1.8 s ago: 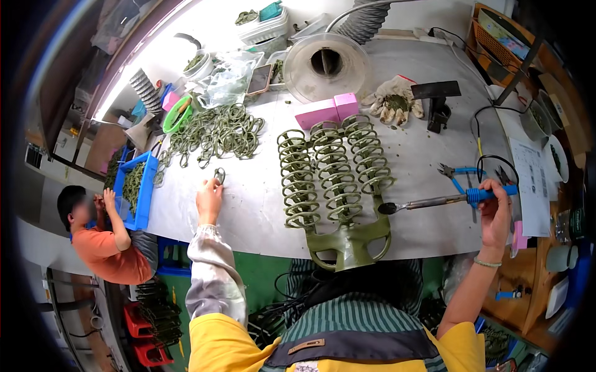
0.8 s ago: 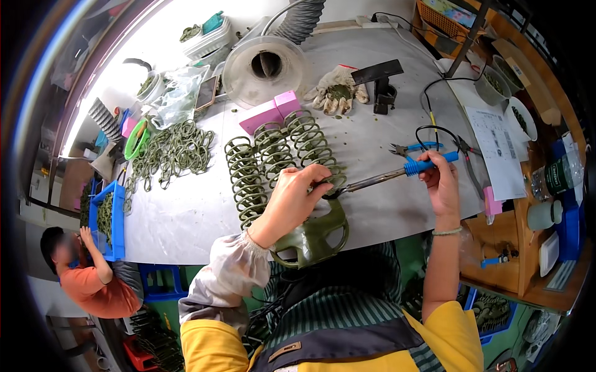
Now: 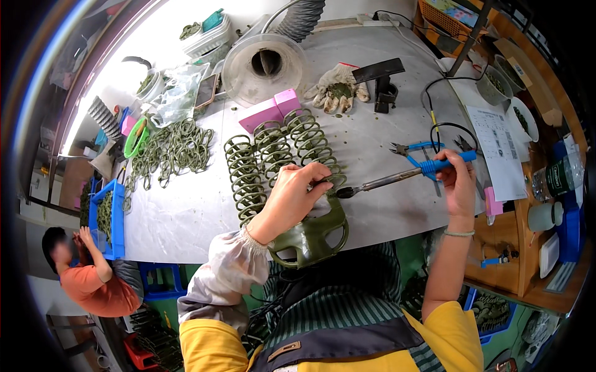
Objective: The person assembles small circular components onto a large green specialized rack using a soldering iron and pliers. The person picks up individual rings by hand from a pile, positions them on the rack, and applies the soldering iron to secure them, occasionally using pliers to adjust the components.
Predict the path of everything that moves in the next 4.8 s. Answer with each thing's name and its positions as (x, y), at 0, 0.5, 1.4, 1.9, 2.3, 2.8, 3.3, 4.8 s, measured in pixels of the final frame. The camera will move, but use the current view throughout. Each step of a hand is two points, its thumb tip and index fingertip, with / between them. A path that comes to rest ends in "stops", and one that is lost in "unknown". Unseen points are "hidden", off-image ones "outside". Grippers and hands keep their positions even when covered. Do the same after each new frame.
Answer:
blue-handled soldering iron: (408, 173) (412, 183) (417, 187) (412, 184) (402, 182) (404, 182) (435, 176) (452, 149)
large green rack: (289, 186) (289, 186) (289, 186) (289, 186) (289, 186) (289, 186) (289, 186) (310, 176)
small green ring: hidden hidden (197, 183) (319, 193) (332, 192) (334, 191) (338, 195) hidden
left hand: (330, 186)/(326, 176) (198, 163)/(195, 159) (201, 191)/(197, 190) (327, 199)/(325, 185) (336, 198)/(334, 185) (336, 199)/(335, 186) (286, 199)/(273, 177) (384, 225)/(356, 212)
right hand: (452, 153)/(443, 155) (460, 158)/(453, 162) (468, 162)/(461, 167) (458, 162)/(451, 165) (443, 161)/(436, 166) (446, 163)/(437, 165) (483, 165)/(475, 166) (499, 160)/(492, 157)

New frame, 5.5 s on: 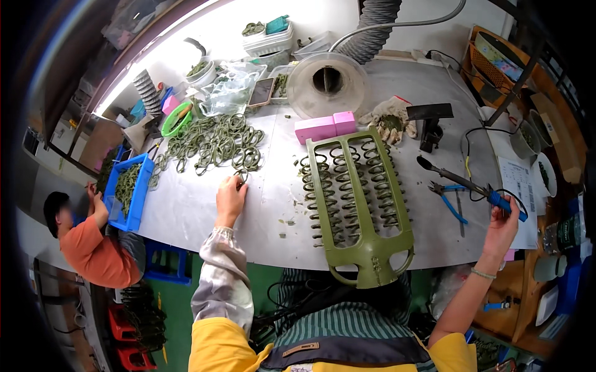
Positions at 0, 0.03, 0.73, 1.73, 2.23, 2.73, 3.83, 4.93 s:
blue-handled soldering iron: (470, 185) (470, 184) (429, 164) (368, 147) (386, 150) (383, 158) (375, 152) (382, 160)
small green ring: (240, 177) (240, 176) (257, 168) (307, 133) stops
small green ring: hidden hidden hidden hidden hidden (254, 165) (313, 142) (311, 146)
left hand: (245, 182)/(239, 181) (245, 184)/(240, 181) (260, 172)/(255, 171) (307, 136)/(306, 129) (300, 129)/(299, 120) (260, 171)/(254, 165) (306, 144)/(309, 136) (260, 149)/(252, 148)
right hand: (514, 201)/(508, 197) (514, 199)/(508, 195) (480, 165)/(471, 164) (411, 139)/(402, 139) (431, 140)/(422, 142) (432, 147)/(422, 148) (419, 144)/(409, 146) unknown

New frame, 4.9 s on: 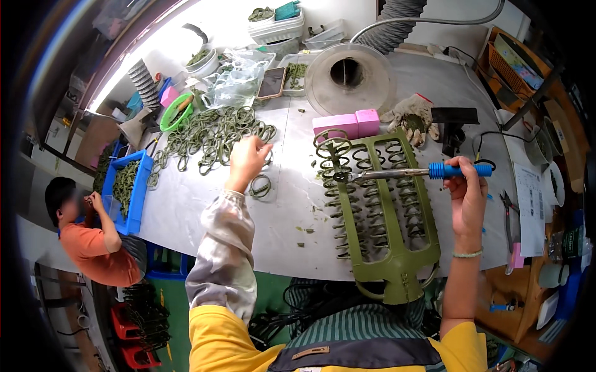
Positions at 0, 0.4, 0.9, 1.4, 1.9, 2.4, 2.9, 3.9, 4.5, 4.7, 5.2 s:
blue-handled soldering iron: (416, 170) (419, 174) (410, 169) (408, 167) (422, 176) (420, 181) (416, 181) (424, 183) (421, 193) (419, 194) (417, 199)
small green ring: (263, 156) (272, 148) (337, 151) (339, 150) (340, 152) (338, 157) stops
small green ring: (260, 186) (260, 186) (260, 186) (260, 186) (260, 186) (258, 176) (334, 166) (341, 165) stops
small green ring: hidden hidden hidden hidden hidden hidden hidden hidden hidden (239, 160) (237, 176)
small green ring: hidden hidden hidden hidden hidden hidden hidden hidden hidden (240, 181) (230, 207)
left hand: (274, 147)/(265, 145) (278, 152)/(275, 149) (335, 157)/(333, 147) (336, 154)/(334, 145) (335, 154)/(334, 144) (268, 179)/(260, 178) (331, 171)/(331, 161) (336, 169)/(336, 158) (233, 154)/(247, 134) (243, 181)/(263, 165) (282, 149)/(278, 147)

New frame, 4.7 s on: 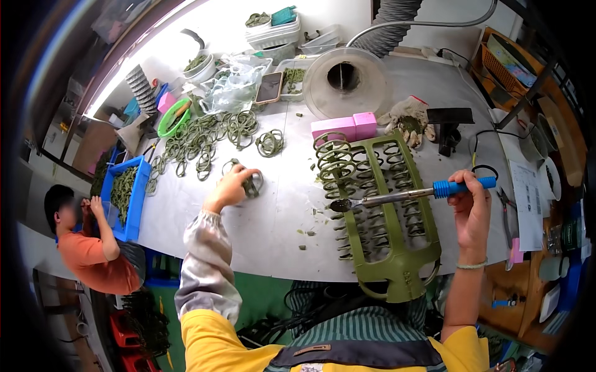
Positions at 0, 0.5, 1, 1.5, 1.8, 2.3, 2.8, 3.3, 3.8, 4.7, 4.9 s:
blue-handled soldering iron: (414, 193) (413, 198) (415, 195) (413, 187) (409, 186) (423, 195) (420, 203) (424, 201) (413, 196) (428, 208) (425, 211)
small green ring: (269, 144) (272, 150) (286, 196) (341, 182) stops
small green ring: (232, 168) (231, 184) (231, 184) (231, 184) (231, 184) (231, 184) (229, 179) (315, 200) (343, 192) stops
small green ring: (250, 185) (249, 193) (248, 203) (247, 218) stops
small green ring: (235, 189) (225, 214) stops
left hand: (236, 189)/(256, 172) (274, 155)/(270, 153) (281, 197)/(278, 186) (339, 183)/(336, 171) (338, 184)/(334, 172) (337, 186)/(334, 173) (226, 190)/(226, 182) (308, 205)/(309, 193) (341, 196)/(340, 183) (319, 169)/(322, 161) (272, 172)/(282, 168)
right hand: (470, 175)/(460, 179) (471, 179)/(460, 185) (471, 179)/(459, 183) (462, 177)/(452, 179) (456, 175)/(445, 177) (473, 180)/(461, 182) (475, 183)/(466, 188) (476, 185)/(465, 189) (461, 183)/(452, 185) (480, 191)/(469, 194) (479, 192)/(468, 195)

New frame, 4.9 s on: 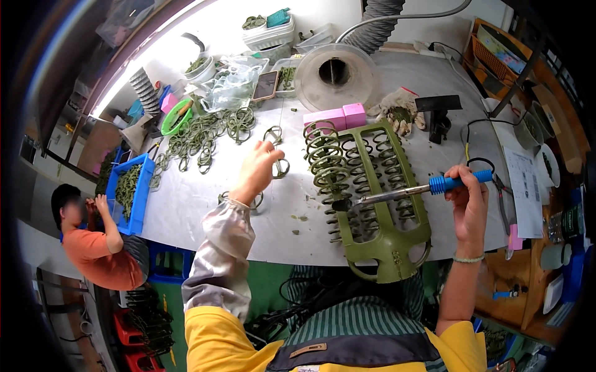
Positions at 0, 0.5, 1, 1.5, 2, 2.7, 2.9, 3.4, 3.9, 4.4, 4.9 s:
blue-handled soldering iron: (413, 191) (417, 191) (415, 191) (406, 186) (420, 193) (416, 201) (418, 201) (422, 201) (414, 198) (408, 196) (426, 206)
small green ring: (277, 167) (275, 173) (323, 186) (337, 186) stops
small green ring: hidden hidden (241, 192) (241, 192) (241, 192) (238, 185) (253, 183) (277, 202) (336, 200) stops
left hand: (271, 160)/(280, 157) (273, 174)/(262, 173) (322, 194)/(320, 181) (338, 191)/(334, 178) (336, 192)/(331, 182) (241, 184)/(236, 181) (254, 181)/(245, 184) (280, 203)/(277, 196) (340, 205)/(336, 193) (342, 204)/(336, 192) (339, 204)/(339, 185)
right hand: (466, 170)/(456, 174) (469, 172)/(459, 177) (466, 173)/(456, 177) (452, 171)/(442, 175) (470, 175)/(461, 177) (470, 177)/(461, 181) (473, 178)/(463, 183) (476, 181)/(467, 184) (463, 180)/(454, 183) (454, 180)/(444, 185) (478, 184)/(470, 188)

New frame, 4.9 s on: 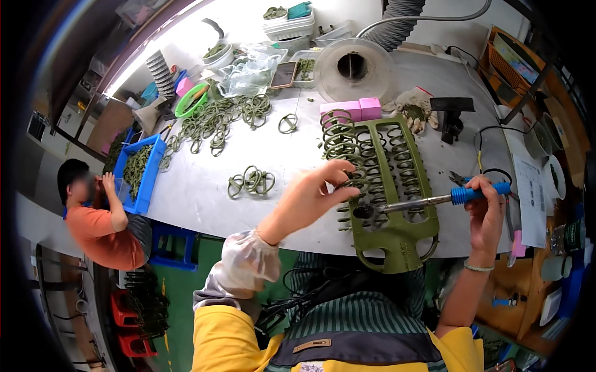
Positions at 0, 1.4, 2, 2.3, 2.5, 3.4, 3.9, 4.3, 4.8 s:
blue-handled soldering iron: (434, 200) (433, 204) (422, 201) (421, 201) (432, 205) (435, 215) (431, 214) (425, 212) (432, 212)
small green ring: (264, 182) (326, 200) (352, 199) stops
small green ring: hidden (258, 185) (258, 185) (258, 185) (258, 185) (264, 180) (350, 216) stops
left hand: (349, 192)/(350, 173) (319, 210)/(319, 197) (350, 206)/(351, 192) (349, 205)/(350, 191) (349, 206)/(350, 192) (251, 185)/(250, 182) (347, 224)/(347, 210) (353, 220)/(352, 206) (355, 219)/(352, 206)
right hand: (486, 181)/(478, 185) (486, 187)/(477, 190) (471, 187)/(461, 189) (469, 187)/(460, 189) (483, 190)/(474, 192) (489, 195)/(481, 197) (481, 195)/(474, 197) (473, 195)/(467, 197) (480, 196)/(473, 200)

